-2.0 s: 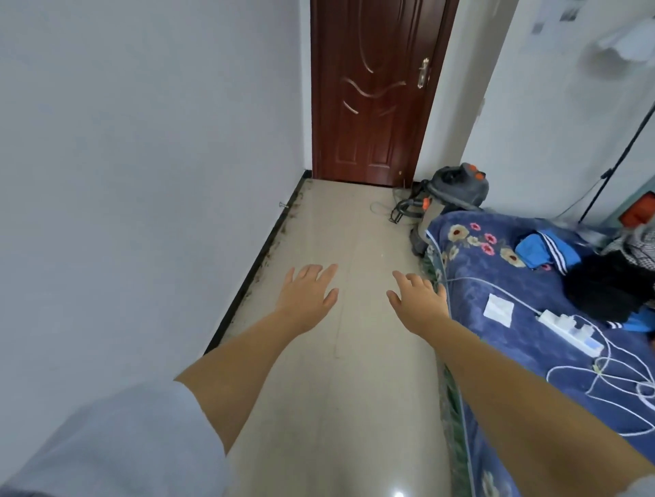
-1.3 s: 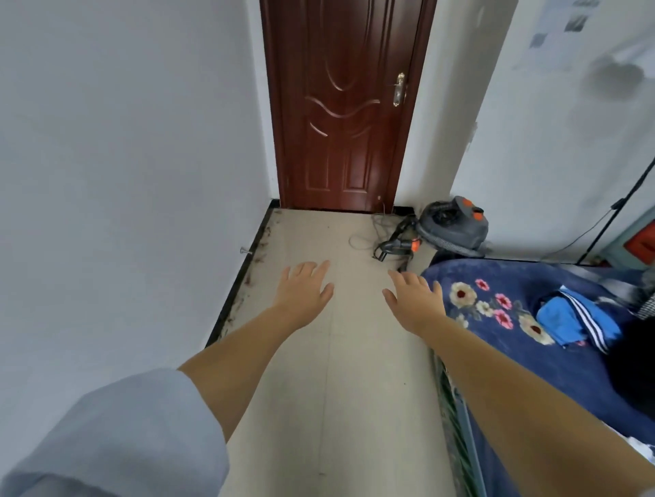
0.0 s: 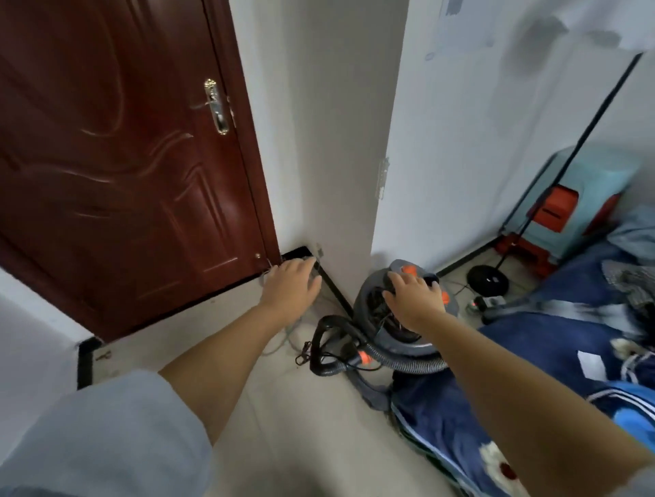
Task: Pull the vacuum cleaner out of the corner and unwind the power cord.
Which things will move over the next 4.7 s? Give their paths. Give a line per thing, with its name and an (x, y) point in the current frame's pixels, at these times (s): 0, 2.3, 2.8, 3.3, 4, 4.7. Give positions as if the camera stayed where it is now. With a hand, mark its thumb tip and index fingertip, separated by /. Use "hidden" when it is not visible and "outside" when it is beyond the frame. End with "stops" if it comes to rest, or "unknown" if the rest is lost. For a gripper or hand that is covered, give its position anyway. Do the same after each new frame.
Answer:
gray canister vacuum cleaner: (399, 318) (380, 353) (358, 381) (350, 415) outside outside
black power cord with plug: (394, 326) (369, 372) (348, 407) (345, 454) outside outside
ribbed vacuum hose with black and orange handle: (368, 350) (361, 419) (338, 459) outside outside outside
left hand: (317, 273)/(313, 253) (352, 344)/(341, 328) (325, 381)/(313, 362) (319, 437)/(300, 417) outside outside

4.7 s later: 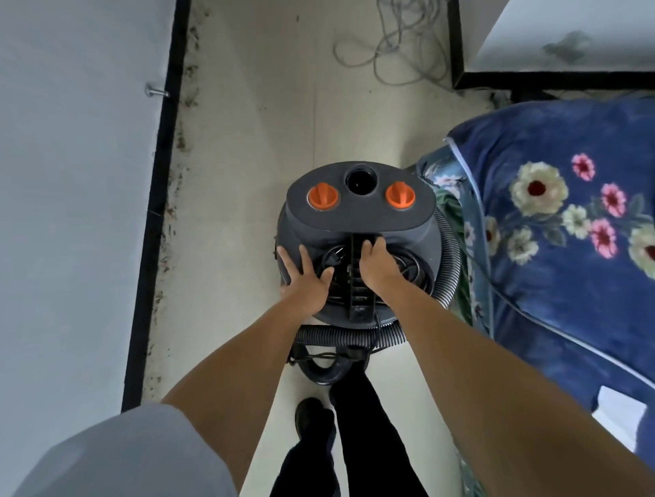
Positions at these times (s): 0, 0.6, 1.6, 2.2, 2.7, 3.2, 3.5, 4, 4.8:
gray canister vacuum cleaner: (360, 244) (362, 311) (356, 426) (343, 446) (336, 439) (337, 436) (337, 439) stops
black power cord with plug: (366, 275) (368, 430) outside outside outside outside outside outside hidden
ribbed vacuum hose with black and orange handle: (353, 338) (361, 477) outside outside stops
left hand: (329, 267)/(301, 245) (330, 420)/(298, 386) outside outside outside outside outside outside unknown
right hand: (368, 241)/(371, 246) (371, 405)/(374, 390) outside outside outside outside outside outside unknown

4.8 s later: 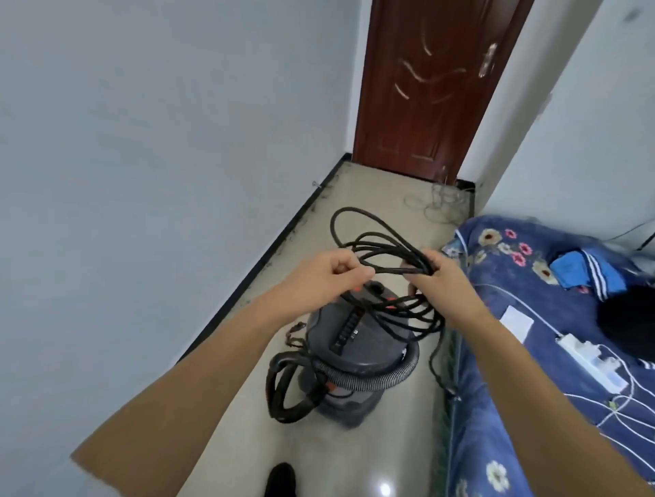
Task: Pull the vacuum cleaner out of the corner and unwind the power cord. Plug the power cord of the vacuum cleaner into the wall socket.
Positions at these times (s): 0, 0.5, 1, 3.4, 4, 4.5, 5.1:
black power cord with plug: (391, 277) (312, 455) outside hidden hidden outside outside
left hand: (373, 267)/(361, 283) (150, 266)/(183, 314) outside unknown
right hand: (403, 272)/(402, 271) (362, 306)/(370, 311) (244, 268)/(238, 290) outside unknown

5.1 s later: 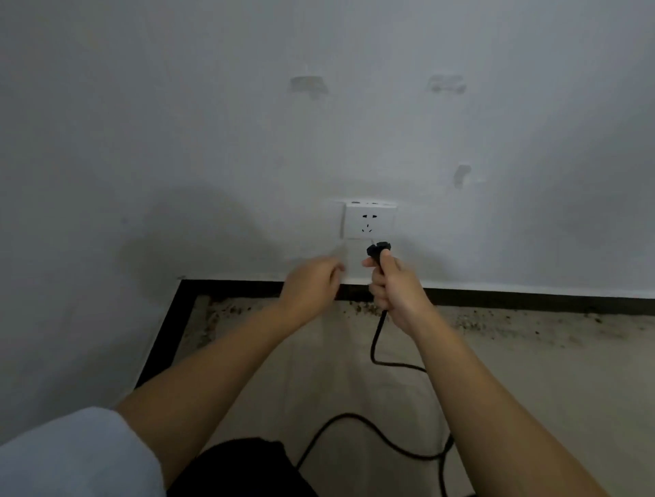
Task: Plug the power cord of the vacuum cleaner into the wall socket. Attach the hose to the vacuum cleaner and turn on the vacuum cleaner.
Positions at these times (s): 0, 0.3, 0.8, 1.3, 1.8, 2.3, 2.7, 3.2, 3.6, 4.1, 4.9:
black power cord with plug: (384, 361) (369, 326) (366, 310) (365, 305) (361, 304) (372, 331) (382, 336) (435, 488) stops
left hand: (336, 265)/(339, 270) (336, 208)/(345, 177) (338, 205)/(352, 180) (338, 204)/(352, 179) (337, 205)/(352, 181) (330, 204)/(350, 177) (330, 213)/(348, 177) (441, 219)/(407, 226) unknown
right hand: (383, 247)/(363, 263) (375, 233)/(357, 242) (373, 230)/(356, 241) (373, 230)/(357, 240) (375, 218)/(358, 227) (368, 217)/(358, 227) (370, 217)/(356, 234) (654, 289)/(627, 308) unknown

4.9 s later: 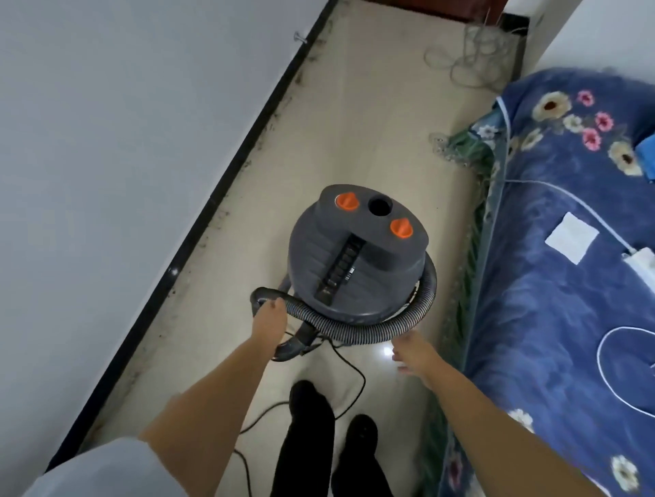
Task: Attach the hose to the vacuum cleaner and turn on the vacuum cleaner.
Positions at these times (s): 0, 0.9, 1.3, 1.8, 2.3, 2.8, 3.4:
ribbed vacuum hose with black and orange handle: (343, 332) (332, 291) (321, 197) outside outside outside (181, 462)
left hand: (281, 302)/(283, 311) (274, 255)/(291, 262) (226, 164)/(246, 164) outside outside (116, 65)/(64, 22) (263, 414)/(243, 406)
right hand: (395, 338)/(392, 344) (410, 286)/(413, 291) (446, 203)/(444, 212) outside/(412, 46) outside outside (49, 230)/(79, 229)

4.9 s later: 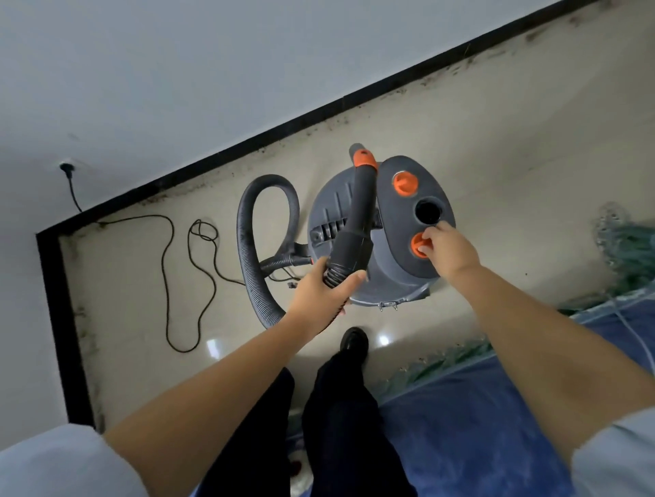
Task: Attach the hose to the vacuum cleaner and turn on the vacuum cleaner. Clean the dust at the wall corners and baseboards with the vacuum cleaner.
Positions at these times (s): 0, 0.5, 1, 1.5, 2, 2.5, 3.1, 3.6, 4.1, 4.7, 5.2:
ribbed vacuum hose with black and orange handle: (344, 261) (334, 246) (168, 189) outside outside outside (127, 397) (151, 403) (149, 411) (143, 410) (138, 418)
left hand: (362, 273)/(350, 270) (355, 258)/(340, 254) (209, 219)/(175, 180) outside outside outside (141, 385)/(138, 387) (158, 389)/(162, 388) (156, 397)/(158, 398) (150, 399)/(153, 400) (144, 404)/(148, 402)
right hand: (425, 245)/(428, 238) (405, 202)/(405, 226) (102, 60)/(106, 55) outside outside outside (100, 417)/(97, 414) (131, 429)/(130, 426) (129, 436)/(127, 434) (120, 434)/(119, 432) (119, 446)/(117, 444)

